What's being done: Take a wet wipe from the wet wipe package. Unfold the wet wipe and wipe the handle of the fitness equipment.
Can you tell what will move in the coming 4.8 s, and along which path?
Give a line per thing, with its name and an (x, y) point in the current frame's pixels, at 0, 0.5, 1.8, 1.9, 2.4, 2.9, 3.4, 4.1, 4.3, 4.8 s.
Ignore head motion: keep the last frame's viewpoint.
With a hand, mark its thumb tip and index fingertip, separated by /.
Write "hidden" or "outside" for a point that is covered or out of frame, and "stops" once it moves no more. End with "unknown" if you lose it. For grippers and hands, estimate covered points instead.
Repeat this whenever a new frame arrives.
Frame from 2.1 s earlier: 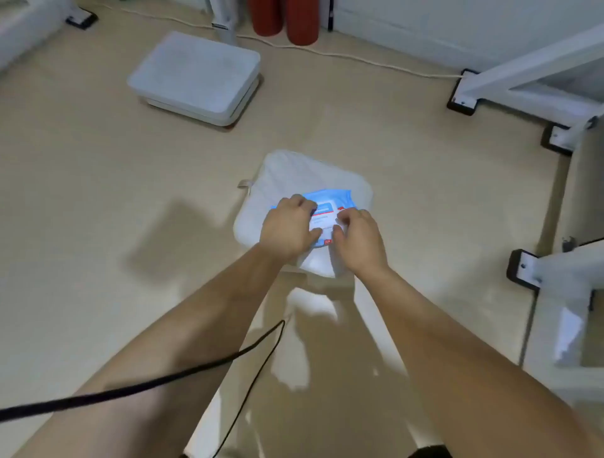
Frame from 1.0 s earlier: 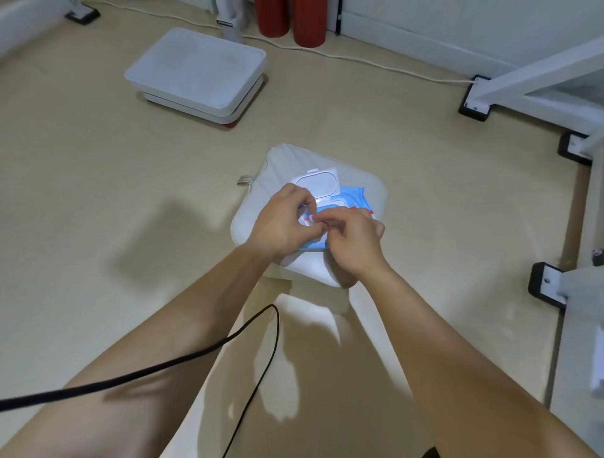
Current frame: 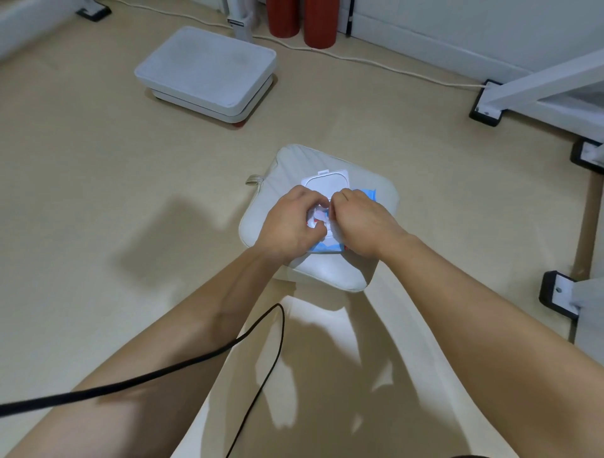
blue and white wet wipe package: (327, 223) (327, 223) (330, 227) (330, 228) (335, 226) (338, 225) (340, 227) (335, 224) stops
white wet wipe: hidden (326, 206) (336, 209) (337, 208) (368, 240) (378, 238) (389, 236) (399, 366) outside hidden
left hand: (319, 225)/(327, 208) (331, 223)/(328, 209) (329, 224)/(326, 211) (328, 225)/(323, 212) (333, 232)/(326, 217) (320, 213)/(310, 168) (330, 239)/(325, 241) (378, 375)/(400, 332) (436, 421)/(464, 420) unknown
right hand: (342, 228)/(336, 210) (337, 220)/(329, 203) (344, 194)/(342, 201) (345, 190)/(343, 199) (374, 216)/(356, 209) (353, 250)/(343, 216) (397, 226)/(382, 216) (387, 383)/(399, 322) outside/(457, 444) unknown

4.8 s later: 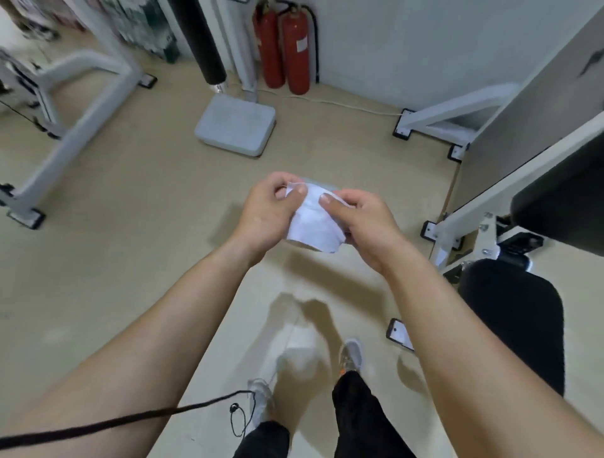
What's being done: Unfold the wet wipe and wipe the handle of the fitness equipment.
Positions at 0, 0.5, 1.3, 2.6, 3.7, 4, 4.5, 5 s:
white wet wipe: (315, 219) (97, 206) (97, 18) outside outside outside outside outside
left hand: (302, 187)/(304, 189) (39, 161)/(86, 138) (24, 2)/outside outside outside outside outside outside
right hand: (321, 200)/(319, 208) (80, 209)/(101, 178) (129, 22)/outside outside outside outside outside outside

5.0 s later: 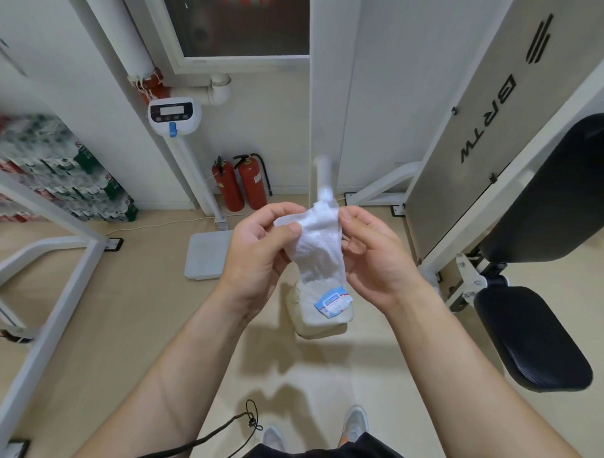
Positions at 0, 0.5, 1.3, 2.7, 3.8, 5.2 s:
left hand: (303, 227)/(305, 216) (308, 236)/(317, 214) (290, 214)/(273, 238) (314, 225)/(305, 214) (341, 189)/(332, 199) (341, 190)/(328, 196)
right hand: (338, 215)/(335, 222) (363, 198)/(341, 206) (376, 229)/(361, 227) (365, 210)/(356, 209) (308, 220)/(316, 231) (302, 245)/(316, 255)

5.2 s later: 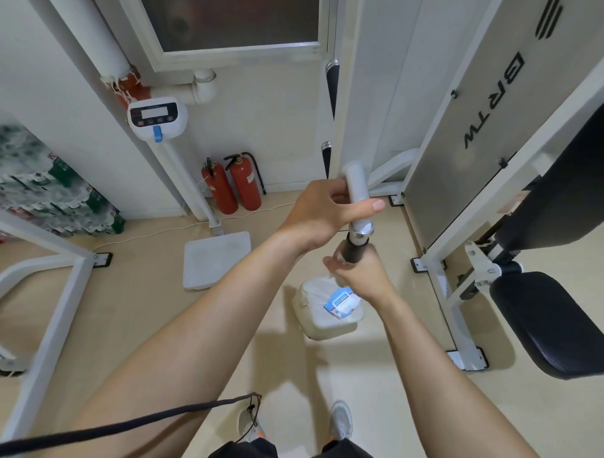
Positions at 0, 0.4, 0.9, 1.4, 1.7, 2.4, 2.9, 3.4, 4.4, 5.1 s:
white wet wipe: hidden hidden hidden (299, 307) (254, 270) (218, 228) (279, 175) (339, 178) (343, 162) (337, 173)
left hand: (384, 201)/(361, 206) (390, 202)/(369, 209) (390, 200)/(373, 208) (292, 272)/(291, 266) (242, 258)/(241, 251) (226, 207)/(235, 185) (295, 134)/(305, 128) (363, 169)/(355, 162) (349, 155)/(358, 158) (325, 178)/(343, 166)
right hand: (328, 260)/(347, 270) (335, 265)/(347, 278) (338, 258)/(348, 273) (296, 287)/(294, 295) (251, 266)/(250, 249) (230, 229)/(228, 230) (287, 177)/(292, 194) (297, 200)/(297, 197) (329, 162)/(342, 160) (308, 185)/(318, 176)

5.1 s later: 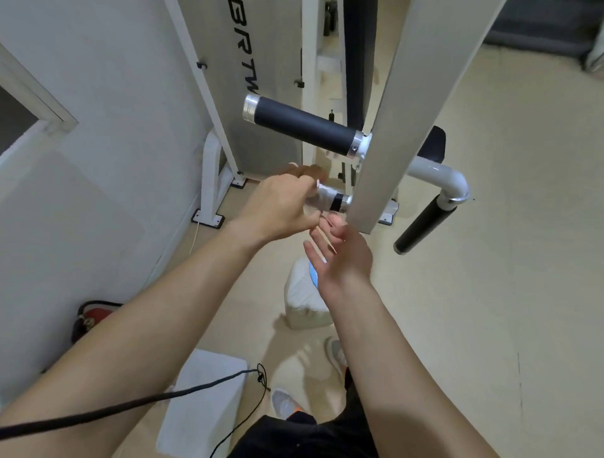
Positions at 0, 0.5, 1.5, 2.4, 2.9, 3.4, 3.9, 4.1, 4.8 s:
white wet wipe: (323, 196) (330, 198) (313, 193) (341, 180) (322, 184) (304, 177) (305, 173) (308, 176) (321, 186)
left hand: (319, 211)/(316, 187) (333, 200)/(330, 201) (305, 200)/(300, 197) (331, 191)/(325, 193) (313, 190)/(307, 189) (292, 190)/(289, 184) (299, 175)/(291, 178) (341, 191)/(333, 179) (317, 180)/(308, 183)
right hand: (331, 231)/(326, 215) (374, 164)/(428, 116) (361, 120)/(411, 102) (367, 114)/(412, 97) (365, 110)/(410, 95) (361, 112)/(409, 91) (360, 107)/(411, 85) (363, 108)/(414, 86) (360, 120)/(409, 89)

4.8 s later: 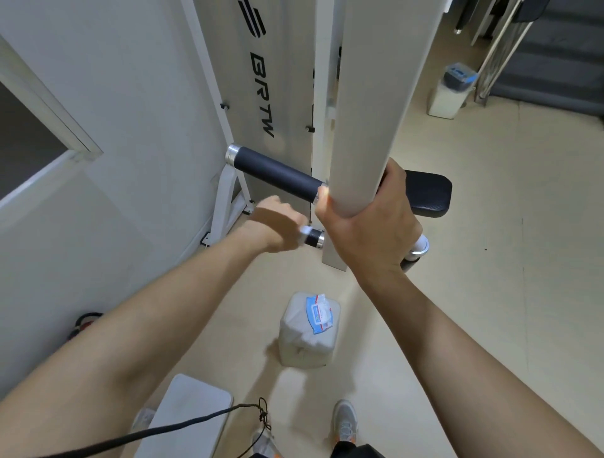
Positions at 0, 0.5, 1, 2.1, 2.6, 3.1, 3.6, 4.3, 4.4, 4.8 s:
white wet wipe: (304, 233) (289, 227) (268, 229) (241, 192) (240, 201) (233, 218) (240, 179) (242, 172) (261, 180) (288, 193)
left hand: (300, 228)/(292, 230) (282, 229)/(279, 224) (251, 212)/(247, 218) (219, 222)/(222, 210) (229, 231)/(238, 227) (240, 260)/(239, 247) (237, 165)/(261, 164) (197, 160)/(205, 136) (233, 157)/(254, 128) (269, 216)/(259, 210)
right hand: (324, 188)/(375, 163) (329, 190)/(382, 166) (331, 197)/(408, 161) (256, 129)/(250, 118) (256, 143)/(261, 127) (253, 146)/(260, 177) (270, 162)/(254, 168) (258, 231)/(256, 222) (262, 243)/(260, 233) (323, 219)/(390, 186)

